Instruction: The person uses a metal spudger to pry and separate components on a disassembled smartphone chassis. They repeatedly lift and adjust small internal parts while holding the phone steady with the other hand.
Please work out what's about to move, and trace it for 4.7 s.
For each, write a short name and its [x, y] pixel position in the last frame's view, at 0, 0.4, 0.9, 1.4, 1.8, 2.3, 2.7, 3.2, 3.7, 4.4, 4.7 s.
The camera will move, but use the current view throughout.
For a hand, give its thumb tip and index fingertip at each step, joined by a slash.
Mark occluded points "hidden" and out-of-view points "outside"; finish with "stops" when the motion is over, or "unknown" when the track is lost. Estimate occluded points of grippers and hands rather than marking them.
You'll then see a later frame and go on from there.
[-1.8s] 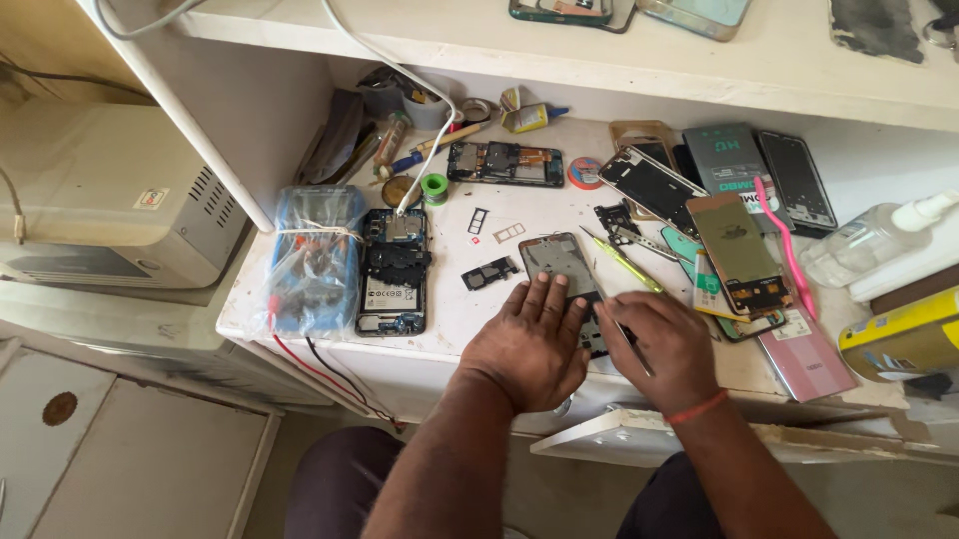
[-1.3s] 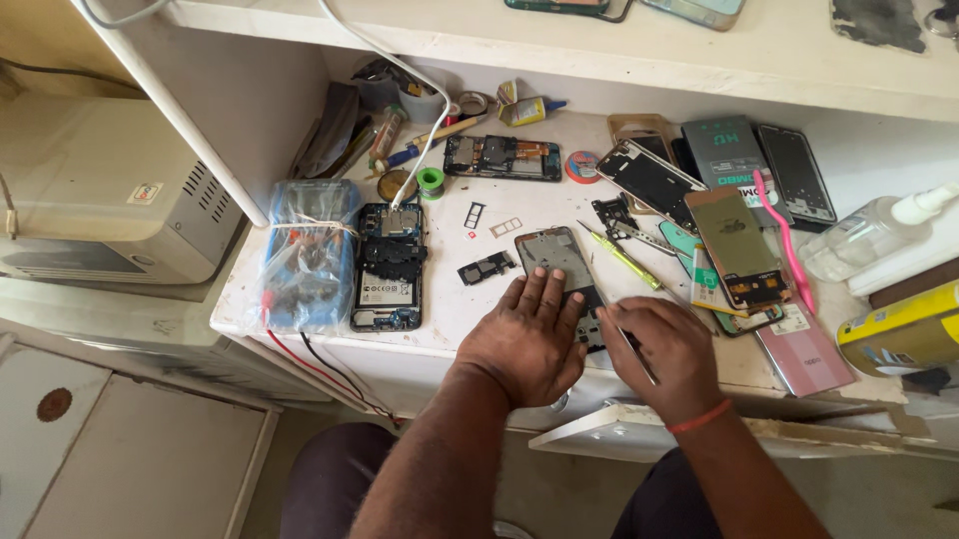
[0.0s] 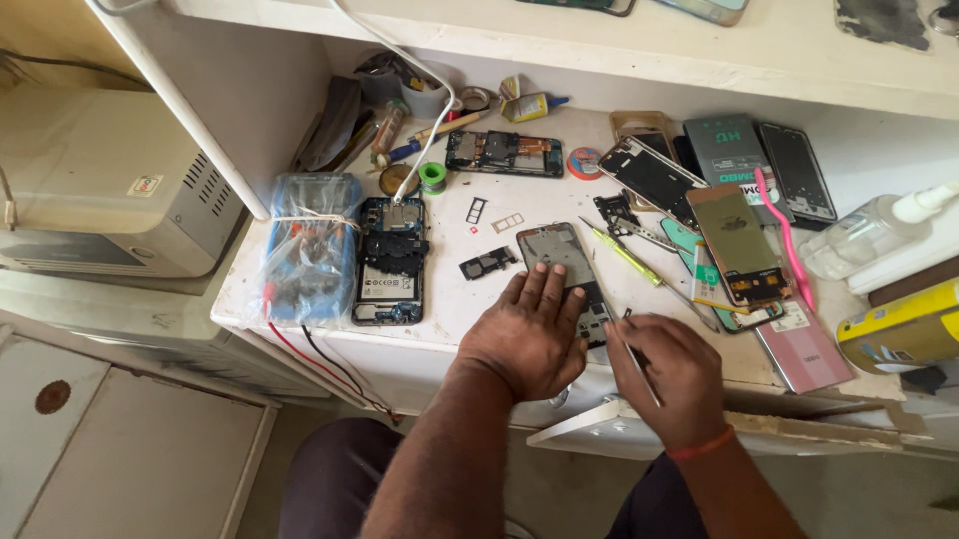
metal spudger (silver tweezers): [634, 361] [613, 290] [661, 287] [632, 318] [617, 303] [612, 298] [610, 258] stops
yellow-green screwdriver: [629, 258] [610, 240] [626, 238] stops
right hand: [612, 336]/[624, 331] [587, 270]/[598, 269] [625, 261]/[635, 261] [601, 294]/[613, 291] [592, 282]/[601, 277] [587, 273]/[593, 271] [580, 239]/[589, 243] stops

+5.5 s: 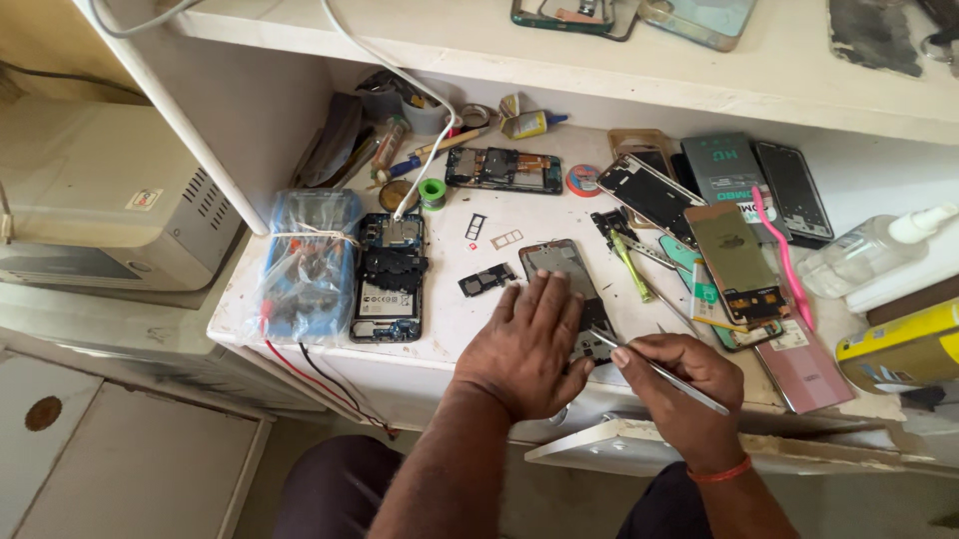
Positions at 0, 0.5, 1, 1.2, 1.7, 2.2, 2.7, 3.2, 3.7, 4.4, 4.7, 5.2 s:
metal spudger (silver tweezers): [659, 371] [666, 374] [696, 384] [692, 399] [674, 421] [668, 423] [668, 423] [658, 409] [649, 387] [656, 397] [629, 334] [627, 337]
left hand: [589, 362]/[577, 297] [578, 361]/[576, 336] [591, 372]/[577, 308] stops
right hand: [622, 357]/[631, 346] [624, 364]/[627, 367] [666, 358]/[657, 344] [655, 377]/[662, 357] [641, 390]/[657, 382] [642, 390]/[655, 390] [642, 390]/[654, 391] [637, 381]/[647, 377] [627, 365]/[637, 360] [629, 374]/[637, 359] [607, 315]/[613, 307] [605, 319]/[609, 308]

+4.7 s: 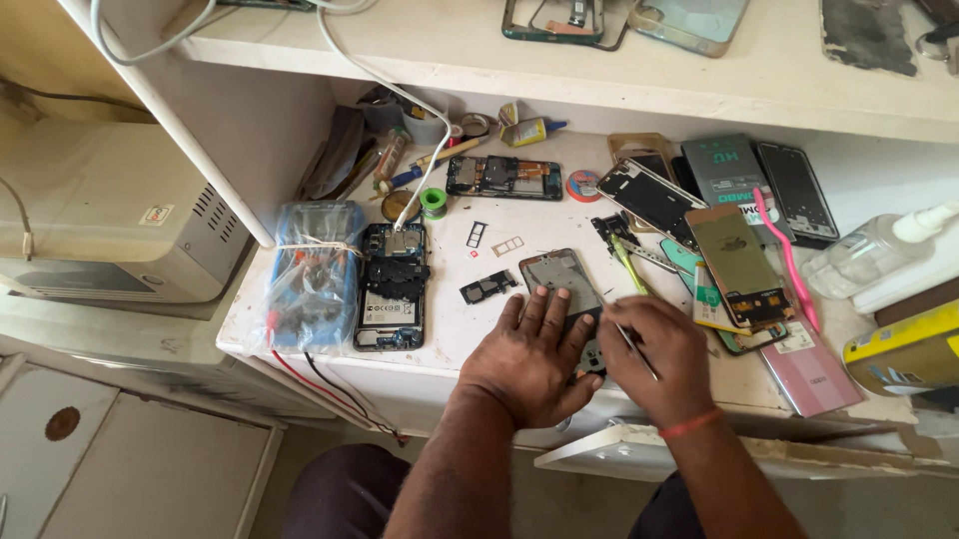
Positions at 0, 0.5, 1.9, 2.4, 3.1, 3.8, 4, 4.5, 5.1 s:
metal spudger (silver tweezers): [628, 338] [626, 341] [607, 293] [606, 291] [625, 332] [614, 279] [615, 279] [625, 290] [621, 289]
right hand: [606, 320]/[612, 312] [604, 324]/[608, 313] [585, 278]/[587, 271] [584, 272]/[588, 267] [598, 309]/[604, 305] [585, 266]/[590, 261] [586, 263]/[590, 261] [598, 275]/[601, 272] [594, 275]/[598, 272]

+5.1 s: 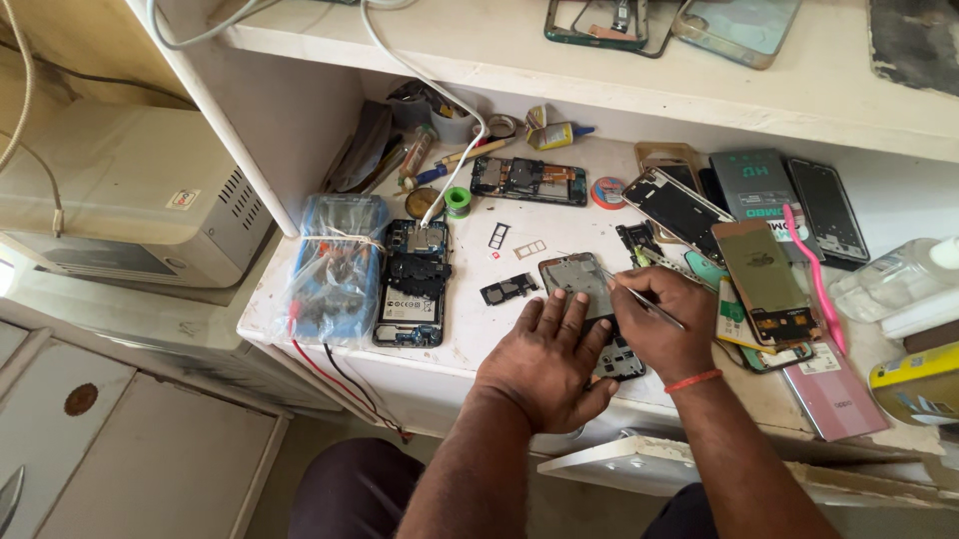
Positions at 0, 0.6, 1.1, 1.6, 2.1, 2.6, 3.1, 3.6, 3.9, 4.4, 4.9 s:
metal spudger (silver tweezers): [643, 301] [639, 296] [657, 311] [690, 405] [717, 390] [709, 383] [698, 389] [710, 393] [736, 367] [713, 336] [709, 339]
left hand: [612, 384]/[599, 319] [610, 383]/[598, 318] [613, 385]/[600, 317] [603, 377]/[606, 346] [601, 381]/[597, 363] [600, 375]/[586, 345] [584, 372]/[580, 322] [571, 347]/[561, 312] [581, 351]/[564, 311] [593, 353]/[564, 307] [593, 353]/[565, 308]
right hand: [615, 285]/[620, 282] [614, 278]/[617, 276] [625, 293]/[633, 290] [640, 396]/[642, 386] [686, 379]/[684, 375] [682, 360]/[677, 346] [664, 361]/[656, 333] [669, 377]/[665, 357] [686, 369]/[680, 356] [666, 350]/[663, 347] [663, 353]/[660, 351]

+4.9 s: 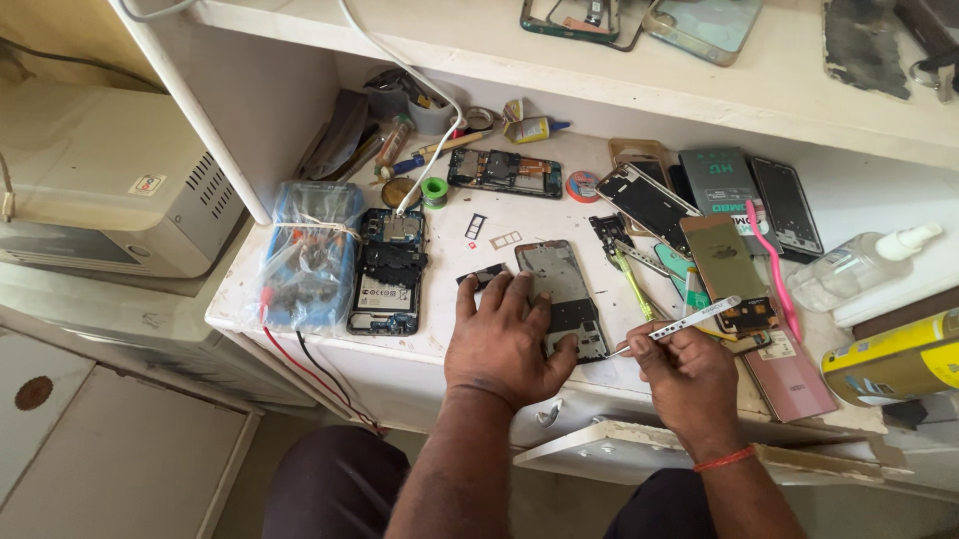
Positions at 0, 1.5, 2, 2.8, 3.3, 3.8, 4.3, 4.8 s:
metal spudger (silver tweezers): [676, 326] [665, 317] [663, 317] [667, 319] [659, 321] [635, 355] [597, 370] [602, 355]
right hand: [634, 340]/[631, 338] [633, 336]/[628, 341] [627, 333]/[626, 340] [627, 337]/[625, 336] [620, 338]/[620, 334] [632, 362]/[621, 341] [628, 369]/[609, 356] [622, 368]/[611, 348]

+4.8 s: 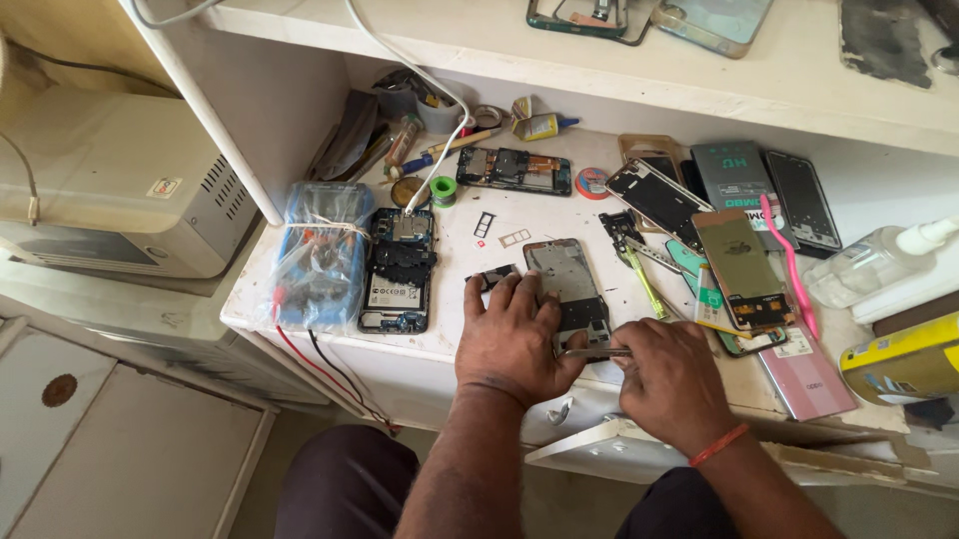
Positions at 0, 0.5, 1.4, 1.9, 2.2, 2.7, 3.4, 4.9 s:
metal spudger (silver tweezers): [611, 353] [674, 378] [668, 407] [657, 412] [654, 411] [639, 380] [633, 351] [612, 266]
right hand: [632, 366]/[621, 347] [663, 380]/[661, 406] [641, 380]/[643, 359] [632, 384]/[636, 363] [631, 383]/[635, 364] [617, 352]/[621, 334] [611, 323]/[613, 311] [587, 255]/[587, 243]

